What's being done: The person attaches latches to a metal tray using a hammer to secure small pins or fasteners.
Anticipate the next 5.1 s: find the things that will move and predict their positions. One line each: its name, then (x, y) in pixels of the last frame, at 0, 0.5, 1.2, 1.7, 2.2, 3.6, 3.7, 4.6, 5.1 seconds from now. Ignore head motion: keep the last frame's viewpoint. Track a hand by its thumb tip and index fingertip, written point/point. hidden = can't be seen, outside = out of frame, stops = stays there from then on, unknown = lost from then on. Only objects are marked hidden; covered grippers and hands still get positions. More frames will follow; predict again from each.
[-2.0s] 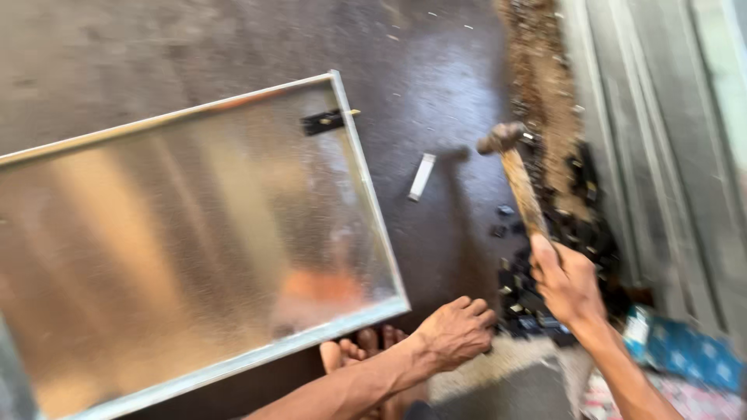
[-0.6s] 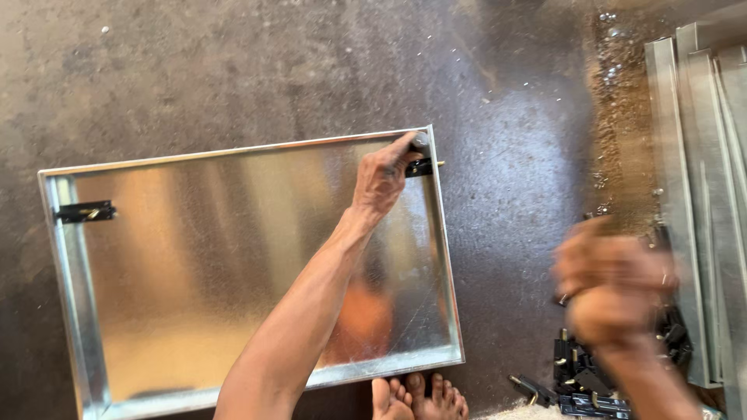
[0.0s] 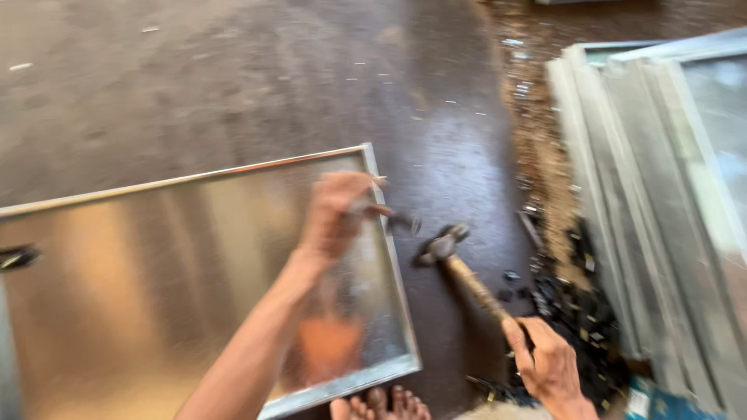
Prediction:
shiny metal tray: (198, 309) (198, 309) (184, 361) (143, 310) (230, 332) (232, 308) stops
wooden-handled ball-peen hammer: (476, 289) (501, 324) (501, 324) (501, 324) (501, 324) (413, 238) (409, 234) (391, 231) (397, 234)
thick dark steel cylinder: (403, 222) (555, 261) stops
left hand: (375, 206)/(378, 184) (344, 199)/(340, 182) outside (275, 338)/(237, 322) outside (353, 184)/(326, 159) (354, 181)/(326, 158) (355, 182)/(324, 144) (355, 178)/(325, 133)
right hand: (510, 319)/(518, 318) (537, 212)/(542, 209) (411, 271)/(412, 235) (364, 202)/(358, 190) (474, 278)/(487, 253) (443, 291)/(448, 319) (442, 289)/(447, 316) (433, 288)/(438, 308) (436, 288)/(426, 302)

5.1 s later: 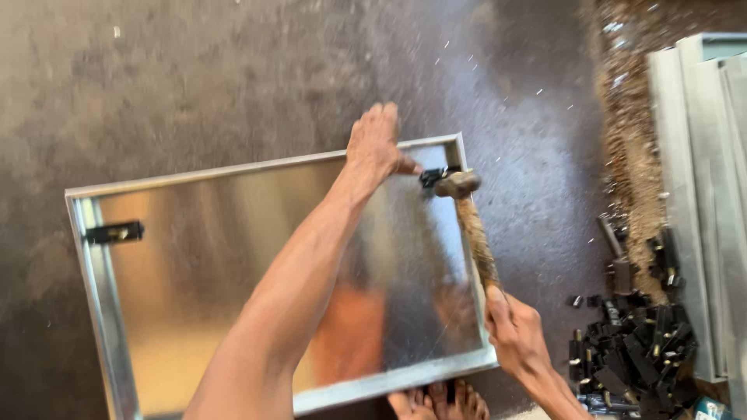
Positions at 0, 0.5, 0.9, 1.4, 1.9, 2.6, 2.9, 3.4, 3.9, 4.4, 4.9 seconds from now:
shiny metal tray: (286, 292) (291, 290) (284, 292) (319, 327) outside outside outside hidden hidden hidden hidden
shiny metal tray: hidden hidden hidden hidden hidden hidden hidden outside outside outside (199, 309)
wooden-handled ball-peen hammer: (477, 241) (505, 277) (543, 263) (506, 316) stops
left hand: (419, 173)/(394, 122) (424, 174)/(402, 123) (430, 164)/(411, 152) outside outside outside outside (5, 348)/outside outside/(336, 404) outside (305, 381)/(292, 371)
right hand: (499, 299)/(482, 310) (514, 326)/(506, 332) (559, 307)/(574, 298) (409, 370)/(409, 350) outside (267, 401)/(261, 393) (292, 392)/(287, 382) (640, 364)/(657, 352) outside outside (397, 417)/(392, 411)

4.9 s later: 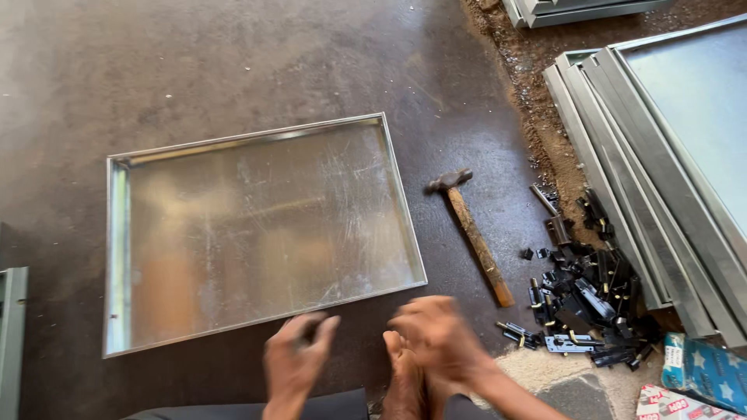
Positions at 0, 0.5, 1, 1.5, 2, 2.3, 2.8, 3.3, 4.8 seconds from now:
black latch with brass pin: hidden hidden hidden hidden hidden (510, 269) (430, 250) (370, 268) (394, 262)
left hand: (331, 319)/(320, 318) (362, 303)/(343, 309) (491, 316)/(495, 322) (479, 323)/(472, 313) (465, 293)/(463, 288) (474, 265)/(474, 259) (431, 255)/(429, 239) (365, 276)/(367, 256) (388, 271)/(384, 259)
right hand: (406, 335)/(400, 324) (563, 326)/(575, 308) (505, 368)/(504, 349) (561, 328)/(569, 312) (478, 273)/(476, 256) (508, 278)/(517, 269) (524, 234)/(528, 227) (508, 221)/(508, 219) (474, 269)/(495, 257)

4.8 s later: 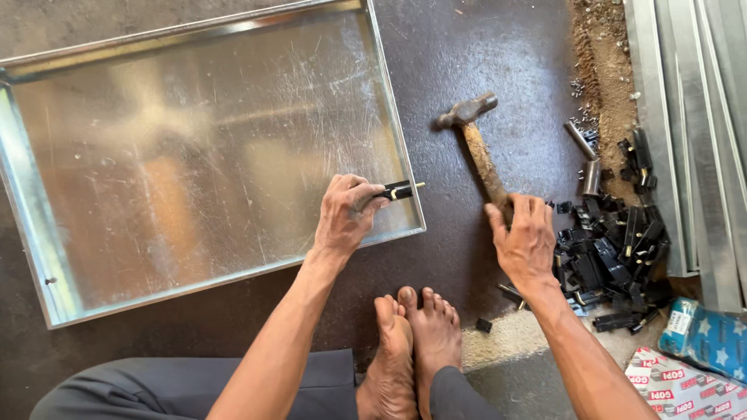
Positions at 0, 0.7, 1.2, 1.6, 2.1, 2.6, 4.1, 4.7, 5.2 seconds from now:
wooden-handled ball-peen hammer: (490, 177) (439, 225) (490, 229) (523, 282) (529, 282) (520, 298) (517, 247) (513, 306) (506, 271)
thin steel rod punch: (580, 140) (580, 140) (580, 140) (592, 148) (522, 174) (510, 175) (428, 172) (500, 287) (500, 287)
thick dark steel cylinder: (592, 178) (592, 178) (592, 178) (592, 178) (592, 178) (592, 178) (592, 178) (590, 175) (390, 135)
left hand: (387, 202)/(383, 187) (384, 201)/(382, 198) (387, 209)/(391, 195) (555, 149)/(590, 136) (524, 167)/(529, 151) (514, 180)/(498, 161) (416, 187)/(424, 175) (589, 173)/(592, 162) (403, 160)/(410, 135)
right hand: (490, 205)/(518, 191) (458, 259)/(464, 275) (502, 273)/(497, 299) (533, 326)/(524, 349) (537, 324)/(533, 333) (527, 342)/(516, 362) (527, 284)/(528, 304) (516, 331)/(521, 329) (518, 318)/(514, 341)

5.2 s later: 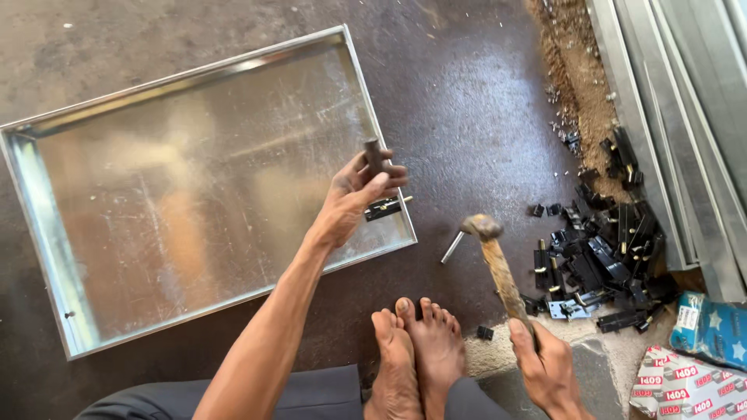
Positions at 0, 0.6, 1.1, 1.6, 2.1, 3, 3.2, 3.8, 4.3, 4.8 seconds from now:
wooden-handled ball-peen hammer: (502, 278) (481, 273) (456, 236) (457, 246) (511, 267) (511, 267) (511, 267) (509, 253) (415, 258) (440, 263)
thick dark steel cylinder: (375, 159) (386, 191) (392, 193) (388, 193) (488, 273) stops
black latch with brass pin: (383, 209) (383, 209) (383, 209) (383, 209) (383, 209) (383, 148) (375, 172) (372, 203) stops
left hand: (388, 180)/(394, 156) (382, 196)/(389, 181) (386, 197)/(393, 186) (382, 195)/(388, 186) (383, 218)/(381, 209) (356, 213)/(339, 208) (359, 237)/(345, 229) (362, 257)/(353, 253) stops
right hand: (517, 324)/(516, 347) (500, 320)/(502, 350) (469, 284)/(470, 306) (484, 304)/(480, 296) (554, 216)/(556, 210) (378, 202)/(382, 199) (407, 228)/(414, 214) (521, 315)/(521, 311) (444, 305)/(450, 319) (456, 313)/(459, 335)

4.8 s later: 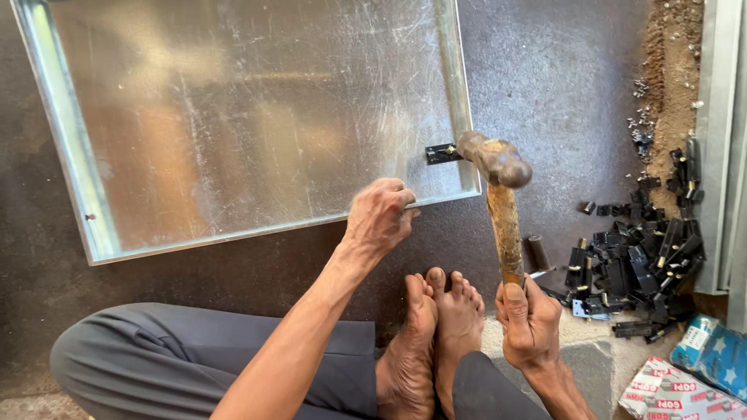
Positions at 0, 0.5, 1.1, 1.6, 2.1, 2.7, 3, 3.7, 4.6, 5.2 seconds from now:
shiny metal tray: (263, 105) (263, 105) (263, 105) (263, 105) (263, 105) outside outside (236, 105) (268, 135) (268, 135)
wooden-handled ball-peen hammer: (505, 231) (521, 237) (479, 222) (478, 243) (559, 209) (558, 240) (555, 225) (550, 196) (545, 213) (545, 213)
black latch with brass pin: (445, 153) (445, 153) (445, 153) (445, 153) (445, 153) hidden hidden outside (78, 51) (78, 51)
black latch with brass pin: hidden hidden hidden hidden hidden hidden hidden hidden (638, 228) (374, 164)
left hand: (416, 210)/(407, 204) (430, 136)/(419, 133) (419, 142)/(417, 129) (417, 146)/(411, 137) (441, 165)/(414, 153) unknown
right hand: (512, 284)/(504, 306) (508, 288)/(502, 298) (493, 272)/(483, 297) (492, 304)/(479, 311) (562, 255)/(585, 242) (428, 188)/(449, 154) (511, 165)/(549, 134) (548, 236)/(553, 228) (658, 234)/(638, 221) (626, 151)/(633, 158)

